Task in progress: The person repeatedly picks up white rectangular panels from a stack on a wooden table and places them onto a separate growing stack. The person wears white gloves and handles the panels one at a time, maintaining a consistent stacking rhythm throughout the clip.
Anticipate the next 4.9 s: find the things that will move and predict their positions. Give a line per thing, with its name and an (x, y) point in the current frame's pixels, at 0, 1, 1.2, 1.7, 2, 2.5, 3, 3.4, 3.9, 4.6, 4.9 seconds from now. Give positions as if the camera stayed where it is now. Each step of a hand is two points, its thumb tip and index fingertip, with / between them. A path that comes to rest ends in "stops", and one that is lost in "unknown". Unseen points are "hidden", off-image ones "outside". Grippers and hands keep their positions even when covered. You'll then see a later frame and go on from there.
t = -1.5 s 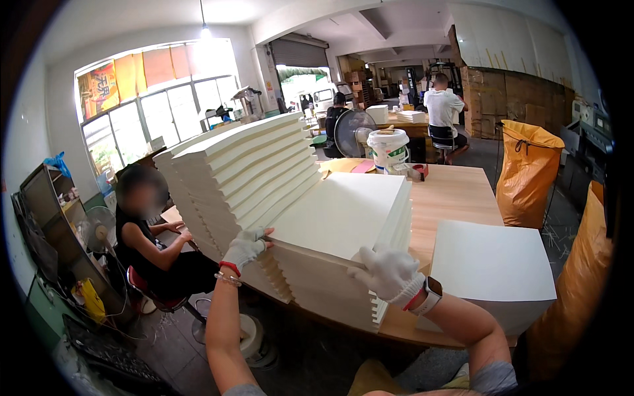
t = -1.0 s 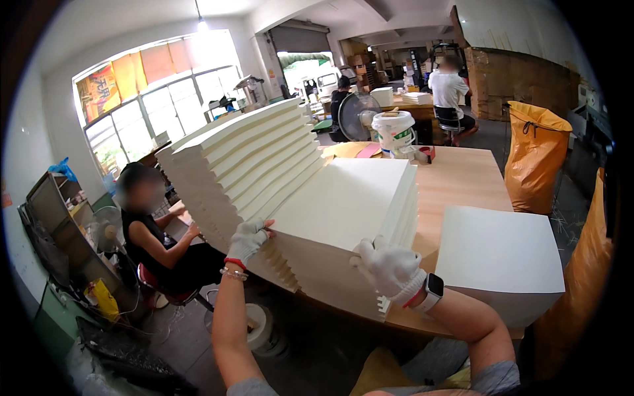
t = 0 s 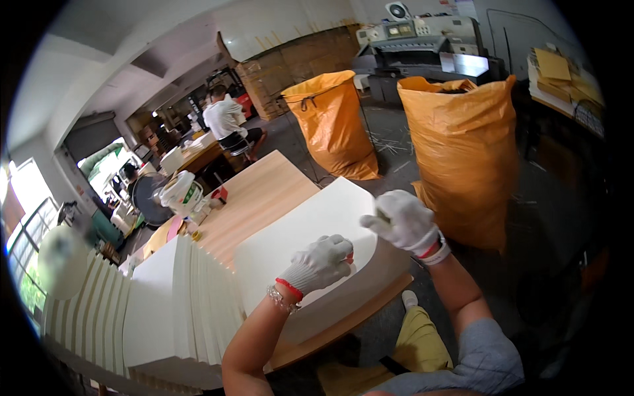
left hand: (341, 266)/(343, 257) (348, 270)/(346, 246) (350, 268)/(348, 244) (349, 268)/(351, 243) (352, 266)/(351, 238) (350, 265)/(351, 244) (352, 267)/(356, 239) (349, 269)/(354, 243) (346, 267)/(352, 243) (348, 263)/(356, 241) (347, 267)/(352, 248)
right hand: (366, 216)/(385, 216) (372, 201)/(379, 205) (369, 202)/(382, 211) (371, 200)/(383, 210) stops

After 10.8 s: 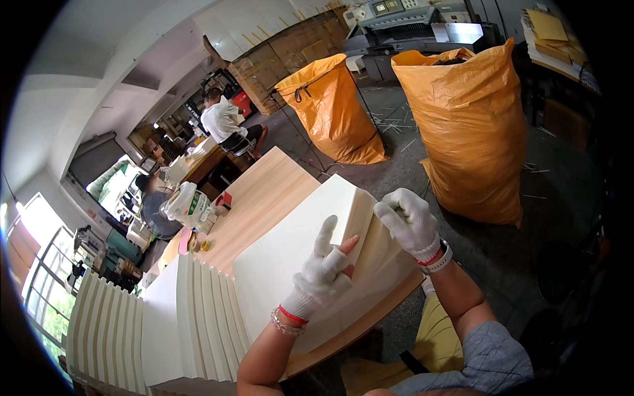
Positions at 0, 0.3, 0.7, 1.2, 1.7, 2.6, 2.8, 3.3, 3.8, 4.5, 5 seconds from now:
bundle of white paper sheets: (300, 246) (301, 246) (300, 246) (302, 245) (304, 250) (182, 260) (170, 264) (114, 205) (138, 294) (163, 321) (167, 321)
left hand: (348, 276)/(355, 254) (352, 276)/(354, 255) (348, 274)/(354, 259) (351, 274)/(354, 252) (356, 259)/(354, 240) (147, 272)/(133, 269) (134, 256)/(125, 256) (102, 274)/(54, 274) (127, 307)/(109, 287) (157, 381)/(152, 370) (156, 381)/(155, 371)
right hand: (379, 206)/(387, 212) (380, 203)/(385, 208) (381, 205)/(386, 212) (384, 205)/(388, 209) (370, 258)/(364, 246) (287, 353)/(266, 337) (285, 354)/(265, 336) (207, 323)/(189, 275) (167, 318)/(168, 310) (190, 372)/(186, 339) (195, 372)/(187, 339)

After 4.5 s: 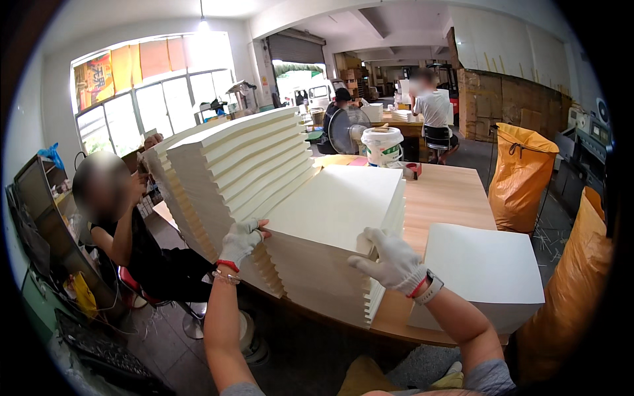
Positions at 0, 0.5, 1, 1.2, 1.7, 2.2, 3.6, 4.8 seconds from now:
left hand: (258, 233)/(264, 221) (259, 232)/(266, 225) (256, 234)/(249, 213) (305, 256)/(298, 235) (500, 296)/(503, 290) (501, 297)/(502, 289) (508, 297)/(524, 278) (507, 298)/(519, 282)
right hand: (351, 260)/(369, 235) (353, 263)/(371, 235) (413, 276)/(420, 250) (510, 294)/(512, 288) (538, 274)/(542, 285) (538, 275)/(543, 264) (547, 268)/(544, 273) (547, 266)/(545, 279)

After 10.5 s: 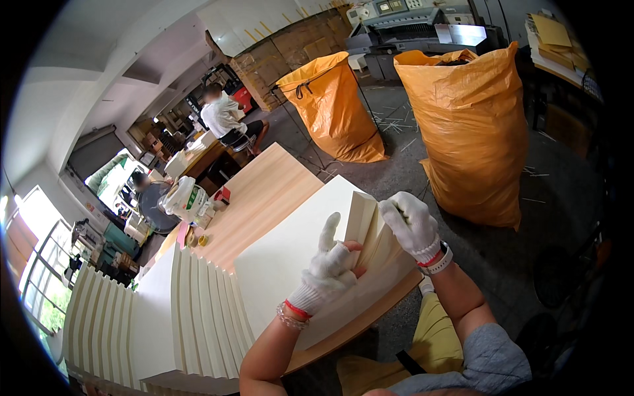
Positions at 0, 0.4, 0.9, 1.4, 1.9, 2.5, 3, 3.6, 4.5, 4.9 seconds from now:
bundle of white paper sheets: (302, 246) (303, 246) (303, 246) (302, 246) (303, 244) (306, 243) (306, 250) (174, 264) (60, 245) (97, 280)
left hand: (356, 269)/(360, 248) (358, 272)/(361, 250) (355, 273)/(361, 254) (351, 271)/(363, 252) (357, 272)/(358, 251) (359, 274)/(360, 253) (373, 263)/(367, 238) (168, 278)/(139, 267) (91, 261)/(34, 259) (132, 264)/(113, 237)
right hand: (383, 206)/(390, 213) (382, 205)/(388, 211) (383, 205)/(389, 212) (382, 207)/(389, 213) (382, 207)/(390, 215) (386, 207)/(391, 213) (378, 256)/(374, 248) (286, 348)/(274, 337) (185, 331)/(165, 288) (148, 307)/(147, 297)

